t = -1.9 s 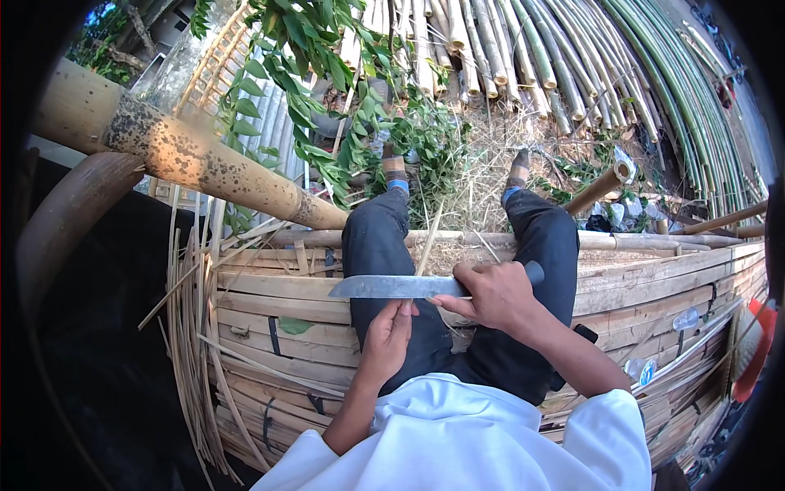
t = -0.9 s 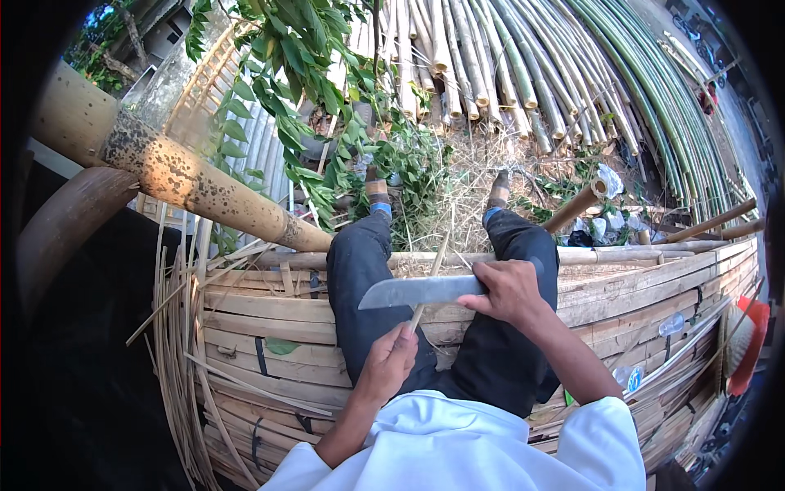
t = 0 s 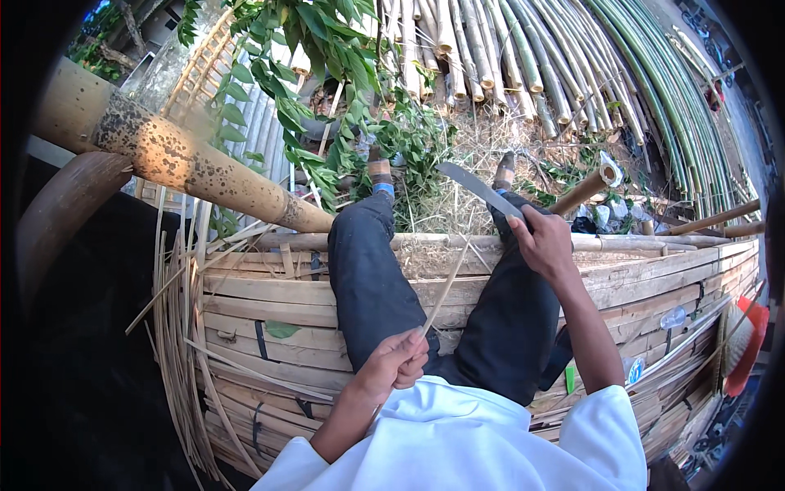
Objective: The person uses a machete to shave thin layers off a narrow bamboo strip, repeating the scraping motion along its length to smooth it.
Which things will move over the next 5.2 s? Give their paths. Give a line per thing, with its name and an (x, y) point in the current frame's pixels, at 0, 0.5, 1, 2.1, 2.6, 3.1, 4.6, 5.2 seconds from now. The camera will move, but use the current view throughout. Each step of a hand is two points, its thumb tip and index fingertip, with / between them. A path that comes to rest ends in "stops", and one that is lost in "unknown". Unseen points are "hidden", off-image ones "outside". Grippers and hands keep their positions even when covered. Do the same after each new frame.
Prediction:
steel machete with dark handle: (491, 196) (435, 295) (508, 194) (486, 176) (441, 268) (458, 217) (399, 304) (424, 260)
narrow pale bamboo strip: (426, 328) (414, 316) (400, 301) (408, 312) (402, 294) (402, 313) (399, 319) (403, 294)
left hand: (411, 321)/(410, 347) (413, 305)/(412, 336) (397, 305)/(398, 335) (396, 307)/(396, 336) (402, 296)/(403, 317) (402, 312)/(398, 332) (403, 299)/(394, 326) (395, 293)/(393, 328)
right hand: (500, 218)/(522, 226) (449, 306)/(480, 283) (519, 220)/(532, 235) (498, 206)/(517, 220) (455, 277)/(484, 273) (473, 240)/(501, 246) (417, 315)/(446, 295) (443, 266)/(477, 258)

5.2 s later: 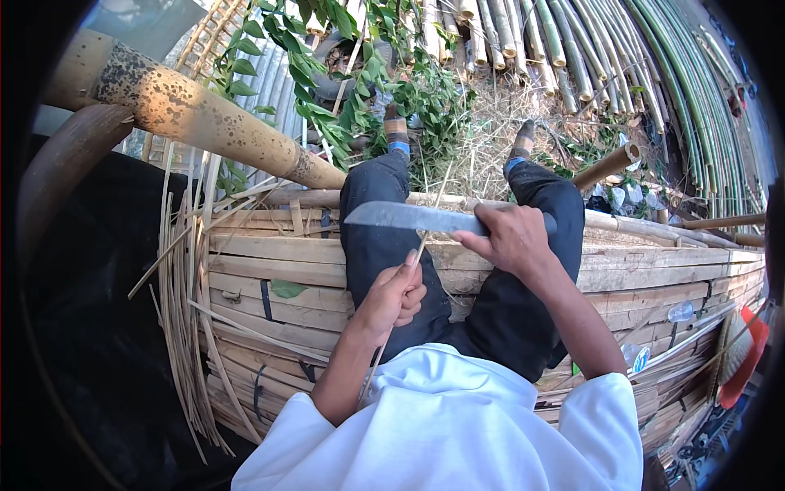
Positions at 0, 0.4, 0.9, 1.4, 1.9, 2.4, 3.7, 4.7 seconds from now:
steel machete with dark handle: (442, 221) (481, 170) (525, 148) (428, 251) (452, 223) (487, 159) (454, 206) (424, 243)
narrow pale bamboo strip: (418, 254) (426, 261) (444, 263) (448, 229) (439, 212) (423, 223) (429, 227) (435, 221)
left hand: (410, 254)/(406, 290) (421, 253)/(419, 287) (432, 261)/(433, 293) (419, 260)/(422, 285) (414, 253)/(416, 282) (409, 237)/(413, 267) (412, 242)/(409, 276) (416, 252)/(429, 262)
right hand: (462, 228)/(497, 222) (484, 193)/(499, 206) (490, 177)/(482, 200) (444, 261)/(468, 245) (463, 234)/(495, 220) (504, 179)/(521, 200) (467, 215)/(497, 204) (434, 254)/(460, 245)

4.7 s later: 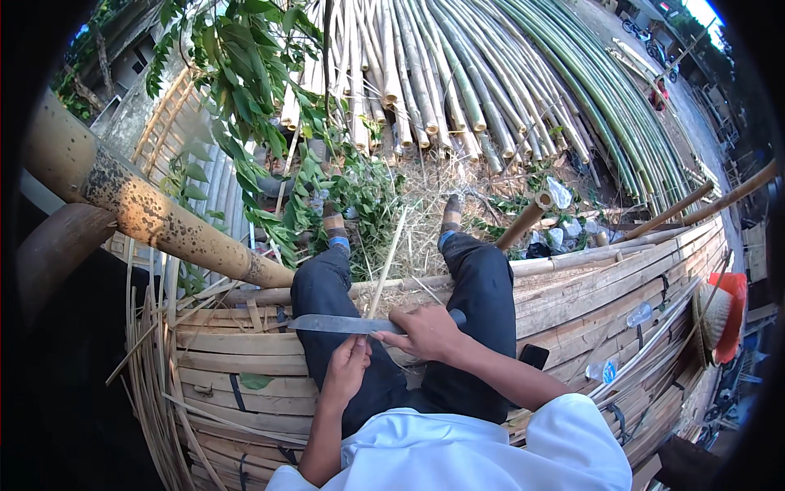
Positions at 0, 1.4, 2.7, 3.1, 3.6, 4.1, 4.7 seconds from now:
steel machete with dark handle: (368, 325) (361, 337) (391, 280) (396, 262) (385, 295) (403, 239) (456, 176)
narrow pale bamboo strip: (374, 306) (373, 297) (362, 306) (375, 307) (371, 288) (376, 305) (346, 295)
left hand: (363, 334)/(376, 341) (360, 344)/(376, 348) (353, 337)/(357, 359) (362, 348)/(368, 369) (356, 341)/(361, 363) (361, 355)/(364, 375) (348, 340)/(361, 349)
right hand: (378, 334)/(401, 322) (373, 350)/(396, 329) (404, 290)/(426, 276) (412, 276)/(435, 270) (400, 293)/(426, 274) (420, 245)/(441, 248) (461, 190)/(464, 220)

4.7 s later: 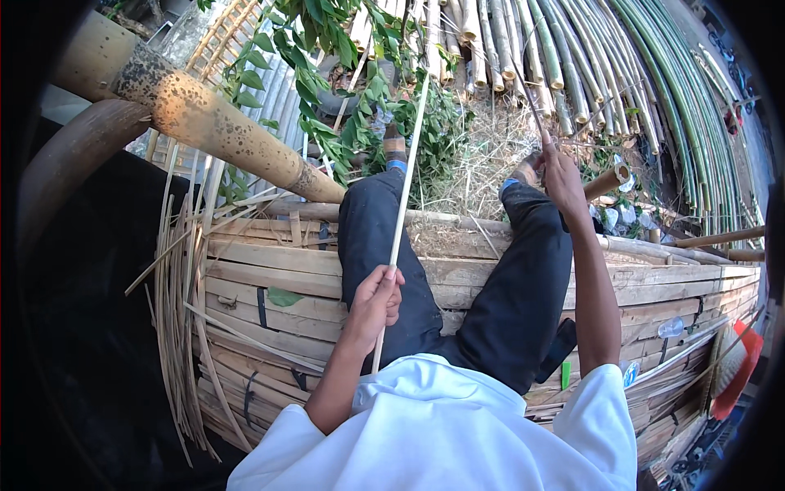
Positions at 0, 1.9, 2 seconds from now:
steel machete with dark handle: (537, 122) (481, 159) (482, 160)
narrow pale bamboo strip: (401, 221) (431, 231) (431, 232)
left hand: (394, 270)/(405, 282) (399, 290)/(397, 313) (401, 289)/(399, 312)
right hand: (542, 136)/(537, 169) (491, 178)/(513, 188) (489, 181)/(512, 191)

